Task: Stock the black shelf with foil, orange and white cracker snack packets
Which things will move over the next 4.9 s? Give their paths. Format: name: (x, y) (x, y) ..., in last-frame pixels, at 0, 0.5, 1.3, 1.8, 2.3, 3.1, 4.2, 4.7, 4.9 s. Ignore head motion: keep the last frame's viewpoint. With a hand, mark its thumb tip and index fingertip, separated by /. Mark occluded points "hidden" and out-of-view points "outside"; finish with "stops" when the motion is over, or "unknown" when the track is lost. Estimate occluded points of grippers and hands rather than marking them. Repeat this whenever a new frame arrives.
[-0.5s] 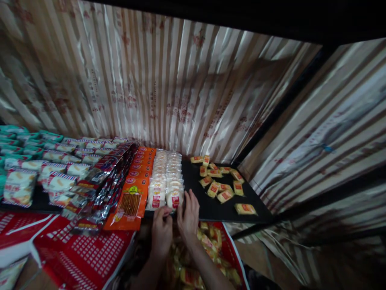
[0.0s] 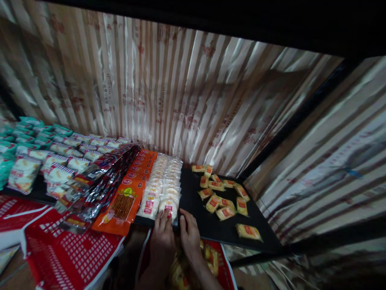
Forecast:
red plastic basket of yellow snacks: (196, 270) (196, 270) (196, 270) (196, 270) (196, 270) (196, 270) (196, 270) (187, 282) (183, 278)
left hand: (169, 227)/(173, 215) (177, 215)/(171, 200) (176, 210)/(172, 194) (176, 210)/(172, 193) (175, 209)/(169, 193) (172, 206)/(167, 192) (176, 218)/(181, 209) outside outside
right hand: (182, 216)/(180, 210) (190, 174)/(188, 170) (186, 165)/(181, 162) unknown

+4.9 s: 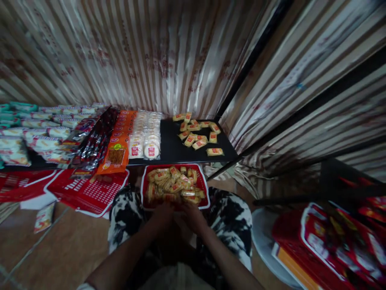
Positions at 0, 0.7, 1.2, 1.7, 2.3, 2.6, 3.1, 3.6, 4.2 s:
red plastic basket of yellow snacks: (175, 187) (177, 185) (176, 185) (180, 180) stops
small yellow snack packet with red label: hidden hidden hidden hidden hidden hidden (183, 185) (185, 201) (184, 166)
left hand: (173, 212)/(175, 209) (171, 207)/(174, 206) (172, 211)/(174, 206) (170, 186)/(173, 184) (175, 178)/(179, 180) (177, 177)/(180, 170) (180, 192)/(181, 184) (184, 204)/(182, 197) (181, 172)/(182, 173)
right hand: (185, 217)/(178, 207) (185, 207)/(180, 205) (184, 207)/(179, 203) (183, 191)/(181, 191) (183, 172)/(182, 170) (188, 177)/(183, 172) (190, 189)/(185, 181) (188, 198)/(185, 191) (185, 170)/(182, 167)

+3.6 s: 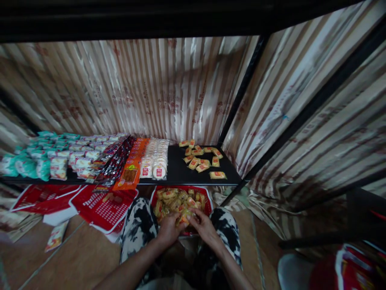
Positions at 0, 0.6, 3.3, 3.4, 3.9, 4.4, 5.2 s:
small yellow snack packet with red label: (184, 217) (184, 184) (173, 136) stops
small yellow snack packet with red label: (183, 143) (183, 143) (181, 148) (181, 148) (179, 147) (173, 145) (173, 145)
left hand: (185, 223)/(184, 218) (183, 192)/(184, 193) (179, 147)/(179, 147) (178, 150)/(179, 149) (179, 151)/(177, 149) unknown
right hand: (188, 216)/(186, 211) (186, 189)/(184, 187) (185, 147)/(179, 144) (186, 146)/(180, 139) (179, 148)/(179, 147) (174, 147)/(174, 144) (178, 144)/(180, 142)

